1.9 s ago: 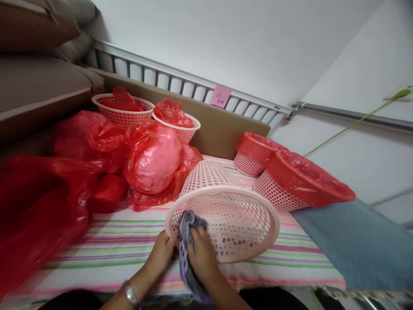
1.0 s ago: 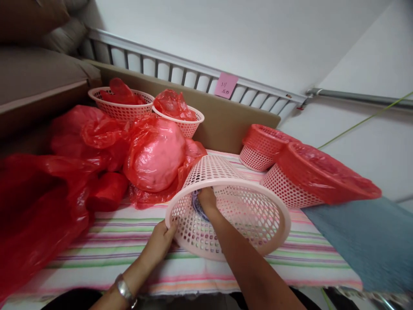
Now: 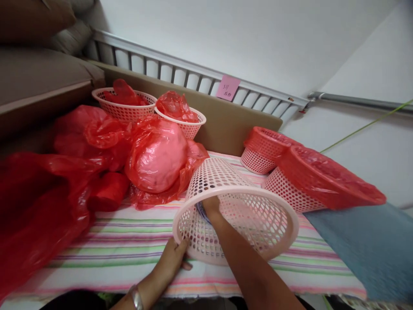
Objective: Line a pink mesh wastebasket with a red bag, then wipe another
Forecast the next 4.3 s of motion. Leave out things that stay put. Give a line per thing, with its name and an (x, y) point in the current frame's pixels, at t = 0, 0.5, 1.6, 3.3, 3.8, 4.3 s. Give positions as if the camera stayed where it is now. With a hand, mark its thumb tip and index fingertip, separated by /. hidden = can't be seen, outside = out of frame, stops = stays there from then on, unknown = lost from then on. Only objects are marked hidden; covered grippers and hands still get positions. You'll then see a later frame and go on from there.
pink mesh wastebasket: (229, 208) (225, 212) (224, 209) (222, 213) stops
purple-grey cleaning cloth: (201, 211) (197, 225) (199, 211) (192, 252) (198, 220) (199, 231)
left hand: (192, 234)/(193, 239) (185, 230)/(188, 246) (181, 226)/(183, 241) (182, 233)/(184, 247) (185, 240)/(188, 255) (188, 245)/(191, 255)
right hand: (204, 191)/(204, 186) (203, 221)/(200, 211) (201, 192)/(200, 185) (202, 263)/(195, 247) (197, 193)/(196, 186) (196, 203)/(197, 196)

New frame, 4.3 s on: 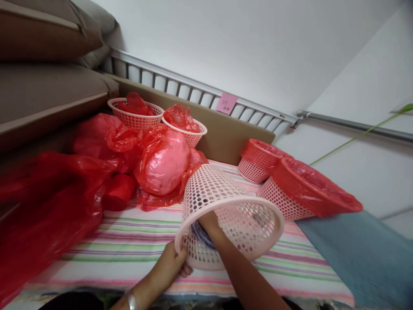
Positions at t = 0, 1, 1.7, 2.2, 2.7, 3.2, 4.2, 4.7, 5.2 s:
pink mesh wastebasket: (223, 214) (225, 211) (222, 214) (222, 211) (220, 211) (217, 213) (216, 212) (217, 213) (216, 209)
purple-grey cleaning cloth: (199, 232) (202, 217) (193, 252) (196, 220) (196, 218) (186, 246) (190, 227) (186, 232) (192, 212)
left hand: (192, 242)/(193, 253) (193, 238)/(193, 247) (190, 235)/(188, 247) (187, 235)/(187, 243) (184, 229)/(184, 243) (183, 231)/(183, 241) (179, 226)/(179, 237) (179, 229)/(180, 243) (177, 227)/(179, 241)
right hand: (198, 207)/(198, 200) (202, 192)/(201, 187) (201, 258)/(195, 247) (200, 198)/(198, 193) (200, 201)/(198, 196) (194, 244)/(190, 235) (195, 219)/(192, 211) (195, 223)/(191, 216) (194, 190)/(195, 185)

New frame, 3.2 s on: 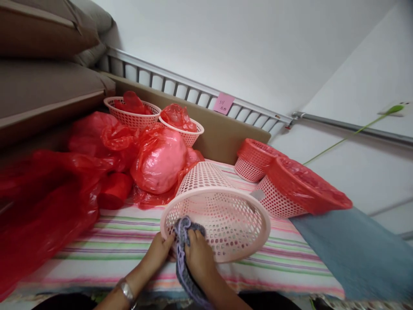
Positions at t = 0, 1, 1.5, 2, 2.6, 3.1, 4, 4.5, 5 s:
purple-grey cleaning cloth: (182, 244) (186, 225) (182, 230) (189, 210) (179, 254) (186, 220) (180, 247) (186, 219) (187, 223)
left hand: (179, 229)/(179, 239) (175, 224)/(175, 234) (175, 227)/(176, 241) (173, 224)/(175, 239) (174, 225)/(174, 236) (173, 225)/(175, 242) (177, 228)/(179, 230) (173, 229)/(175, 229) (180, 233)/(182, 231)
right hand: (190, 242)/(187, 233) (191, 217)/(188, 209) (191, 221)/(187, 215) (190, 189)/(191, 183) (187, 259)/(180, 249) (190, 200)/(188, 196) (187, 249)/(182, 239) (190, 201)/(188, 195) (190, 203)/(187, 197)

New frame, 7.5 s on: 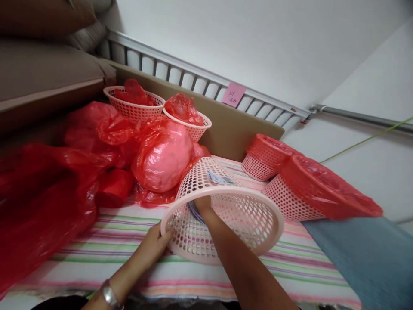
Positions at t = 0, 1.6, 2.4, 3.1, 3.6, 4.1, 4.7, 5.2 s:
purple-grey cleaning cloth: hidden (190, 227) (196, 215) (188, 254) (192, 220) (191, 225) (188, 232) (197, 216)
left hand: (177, 229)/(179, 227) (181, 234)/(183, 235) (181, 238)/(185, 237) (182, 239)/(184, 229) (176, 235)/(180, 227) (178, 237)/(180, 221) (181, 239)/(182, 230) (182, 238)/(183, 231)

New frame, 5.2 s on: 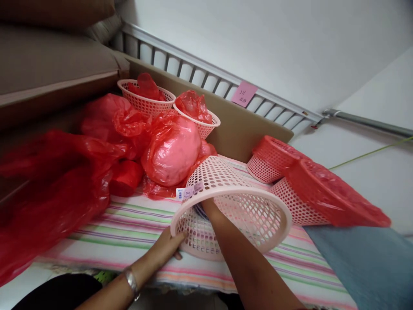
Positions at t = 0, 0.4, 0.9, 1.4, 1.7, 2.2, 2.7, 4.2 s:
purple-grey cleaning cloth: (201, 210) (191, 229) (193, 223) (200, 212) (192, 236) (192, 222) (200, 216) (200, 215)
left hand: (187, 229)/(188, 223) (185, 226)/(187, 226) (183, 230)/(187, 227) (189, 233)/(192, 232) (192, 231)/(192, 226) (183, 227)/(185, 231) (187, 229)/(190, 228) (188, 229)/(187, 234)
right hand: (200, 183)/(200, 178) (199, 223)/(195, 214) (199, 206)/(196, 200) (200, 184)/(200, 179) (199, 232)/(194, 223) (198, 206)/(196, 199) (199, 189)/(200, 183) (200, 187)/(200, 181)

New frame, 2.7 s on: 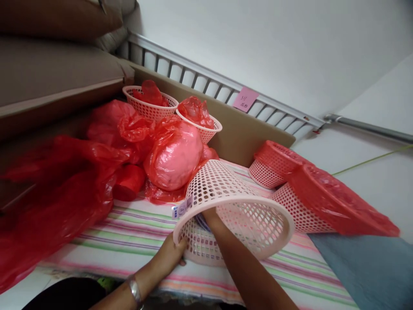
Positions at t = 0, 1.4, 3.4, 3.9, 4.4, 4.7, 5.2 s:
pink mesh wastebasket: (228, 212) (228, 212) (218, 218) (218, 218) (218, 218) (222, 217) (220, 234)
purple-grey cleaning cloth: (201, 221) (201, 221) (192, 233) (191, 233) (191, 232) (193, 233) (201, 269)
right hand: (200, 194)/(201, 188) (201, 192)/(202, 186) (205, 232)/(197, 223) (204, 232)/(196, 222) (204, 232)/(197, 224) (204, 232)/(197, 225) (214, 264)/(205, 251)

